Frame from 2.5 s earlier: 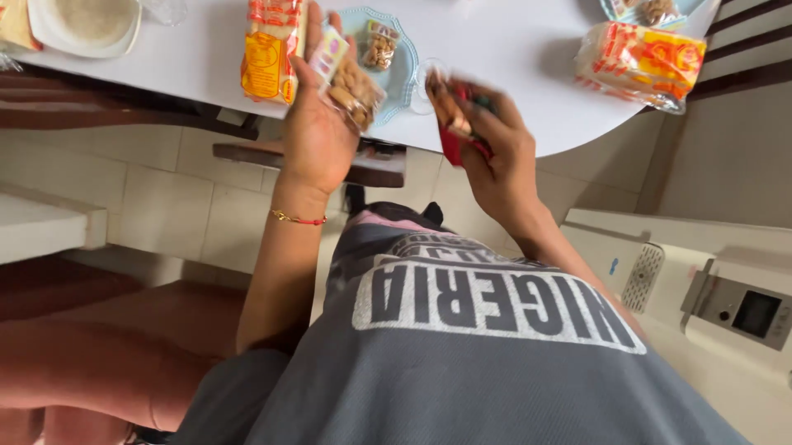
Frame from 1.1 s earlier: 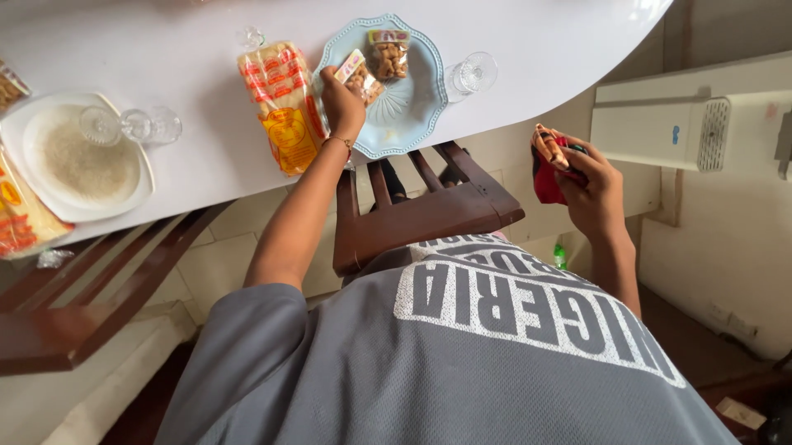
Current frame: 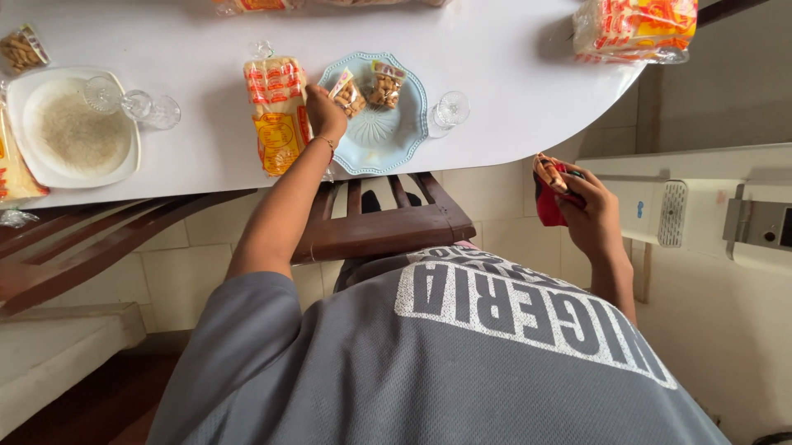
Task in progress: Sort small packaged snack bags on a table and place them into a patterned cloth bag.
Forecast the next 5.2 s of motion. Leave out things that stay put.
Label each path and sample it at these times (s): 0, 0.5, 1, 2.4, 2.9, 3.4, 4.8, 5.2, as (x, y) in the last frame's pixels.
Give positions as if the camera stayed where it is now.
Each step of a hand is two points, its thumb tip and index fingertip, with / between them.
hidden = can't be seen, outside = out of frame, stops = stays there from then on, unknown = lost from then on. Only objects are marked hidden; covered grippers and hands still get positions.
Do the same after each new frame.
red patterned cloth: (553, 189) (555, 195) (543, 163) outside outside outside outside outside
left hand: (326, 99)/(323, 91) (334, 99)/(321, 86) (357, 134)/(356, 121) outside outside outside outside outside
right hand: (562, 199)/(556, 173) (562, 203)/(561, 177) (557, 171)/(552, 148) outside outside outside outside outside

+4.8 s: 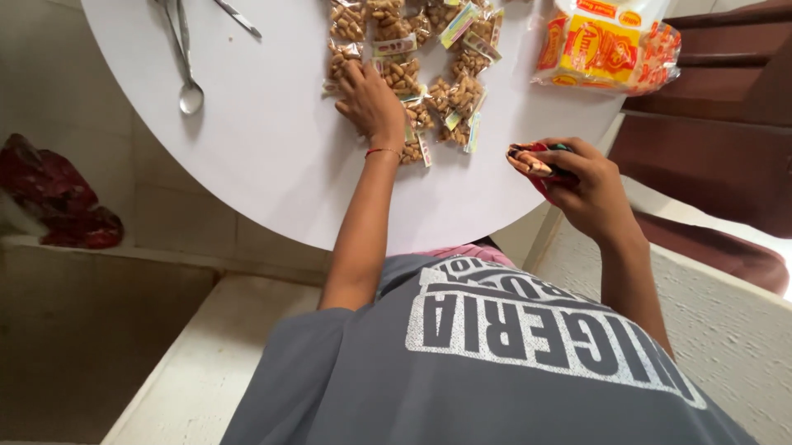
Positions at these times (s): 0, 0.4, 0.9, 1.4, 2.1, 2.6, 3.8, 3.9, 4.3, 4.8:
red patterned cloth: (540, 164) (538, 162) (546, 194) (684, 267) (716, 371) outside outside outside outside outside
small clear snack packet: (398, 70) (396, 66) (499, 186) (596, 249) (775, 271) outside outside outside outside outside
left hand: (379, 76)/(368, 64) (402, 75)/(396, 78) (469, 188)/(512, 135) (640, 265)/(619, 218) (670, 377)/(672, 327) outside outside outside outside outside
right hand: (544, 187)/(534, 156) (550, 187)/(535, 152) (536, 221)/(537, 194) (672, 275)/(676, 285) (706, 385)/(718, 366) outside outside outside outside outside

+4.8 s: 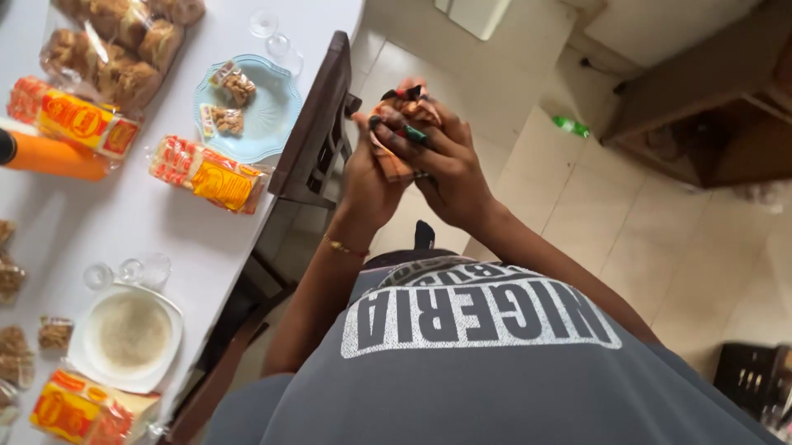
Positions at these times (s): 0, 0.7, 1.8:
red patterned cloth: (402, 130) (260, 111) outside
small clear snack packet: (282, 212) (226, 95) (263, 135)
left hand: (363, 118)/(406, 98) (174, 95)/(206, 44) (256, 135)/(258, 141)
right hand: (407, 156)/(381, 128) (282, 140)/(249, 131) outside

